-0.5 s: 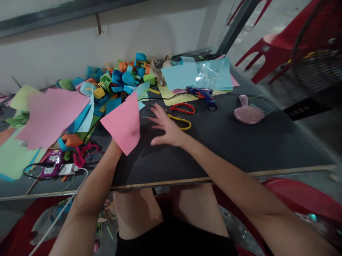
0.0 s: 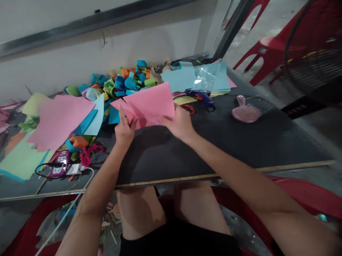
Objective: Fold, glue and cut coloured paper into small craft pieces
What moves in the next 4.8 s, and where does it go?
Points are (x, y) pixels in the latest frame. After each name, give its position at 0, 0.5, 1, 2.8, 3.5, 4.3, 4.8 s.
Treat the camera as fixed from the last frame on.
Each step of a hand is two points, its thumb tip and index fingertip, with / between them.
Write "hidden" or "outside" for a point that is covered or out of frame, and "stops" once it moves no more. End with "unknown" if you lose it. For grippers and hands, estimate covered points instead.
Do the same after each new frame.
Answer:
large pink paper sheet: (152, 104) (159, 104) (159, 104) (177, 92) (156, 110) (147, 111) (151, 117)
small pink paper strip: (123, 110) (133, 114) (133, 115) hidden (117, 115) (120, 117) (120, 117)
left hand: (138, 118)/(127, 111) (129, 112)/(130, 115) (132, 114)/(132, 120) unknown
right hand: (160, 118)/(160, 110) (173, 102)/(173, 109) (173, 102)/(178, 114) (191, 92)/(195, 106) (171, 106)/(177, 116) (163, 117)/(164, 117) (165, 115)/(164, 118)

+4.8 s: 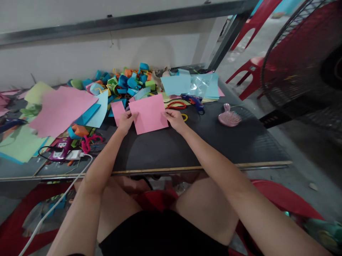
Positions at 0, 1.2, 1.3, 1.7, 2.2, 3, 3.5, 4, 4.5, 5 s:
large pink paper sheet: (149, 114) (157, 128) (157, 129) (155, 133) (159, 133) (160, 133) (156, 129) (155, 119) (148, 116) (154, 132)
left hand: (138, 113)/(138, 113) (144, 115)/(145, 117) (143, 117)/(144, 118) (146, 119)/(146, 118) (149, 120)/(150, 120) (148, 119)/(149, 118) (142, 115)/(144, 115) (138, 107)/(139, 111) (129, 107)/(139, 109) (108, 103)/(126, 98)
right hand: (161, 113)/(161, 116) (162, 114)/(161, 115) (162, 114)/(161, 114) (163, 118)/(163, 118) (154, 118)/(152, 114) (159, 116)/(158, 107) (171, 111)/(173, 105) (160, 110)/(163, 100) (160, 115)/(166, 116) (166, 124)/(167, 122)

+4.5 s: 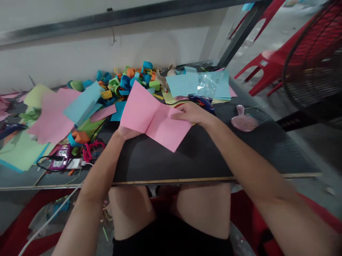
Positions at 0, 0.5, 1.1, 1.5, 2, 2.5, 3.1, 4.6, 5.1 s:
large pink paper sheet: (153, 119) (159, 136) (160, 136) (160, 141) (162, 142) (162, 141) (163, 141) (156, 133) (157, 131)
left hand: (132, 110)/(143, 111) (108, 108)/(129, 100) (155, 122)/(150, 125) (158, 122)/(155, 123) (159, 121)/(158, 123) (161, 122)/(157, 123) (160, 122)/(158, 123) (135, 113)/(129, 113) (133, 104)/(131, 108)
right hand: (166, 119)/(173, 120) (173, 129)/(173, 126) (168, 118)/(163, 114) (160, 119)/(159, 123) (161, 120)/(160, 123) (161, 121)/(162, 124) (163, 121)/(161, 124) (161, 127)/(164, 127) unknown

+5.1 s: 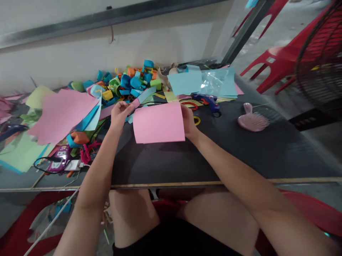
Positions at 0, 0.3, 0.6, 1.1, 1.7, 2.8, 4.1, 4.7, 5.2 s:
large pink paper sheet: (158, 131) (159, 129) (155, 129) (151, 136) (149, 132) (142, 135) (138, 105) (134, 104) (130, 103)
scissors with red and yellow handles: (191, 112) (191, 112) (191, 112) (191, 112) (191, 112) (191, 112) (191, 112) (175, 114) (174, 117)
left hand: (132, 104)/(130, 109) (138, 109)/(140, 113) (137, 109)/(138, 113) (142, 111)/(140, 106) (141, 114)/(140, 116) (138, 112)/(137, 115) (131, 108)/(130, 111) (127, 106)/(127, 111) (125, 106)/(125, 108)

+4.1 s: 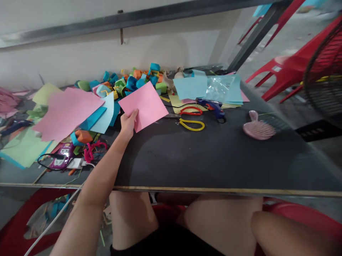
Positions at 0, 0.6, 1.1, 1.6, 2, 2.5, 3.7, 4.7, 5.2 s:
large pink paper sheet: (144, 107) (139, 105) (135, 104) (130, 103) (128, 103) (132, 101) (134, 102) stops
scissors with red and yellow handles: (181, 117) (181, 117) (178, 120) (176, 115) (178, 118) (176, 123) stops
left hand: (137, 109)/(135, 112) (133, 107)/(132, 112) (131, 107)/(130, 109) (126, 106)/(126, 110) (126, 107)/(126, 109) (130, 105)/(128, 108) stops

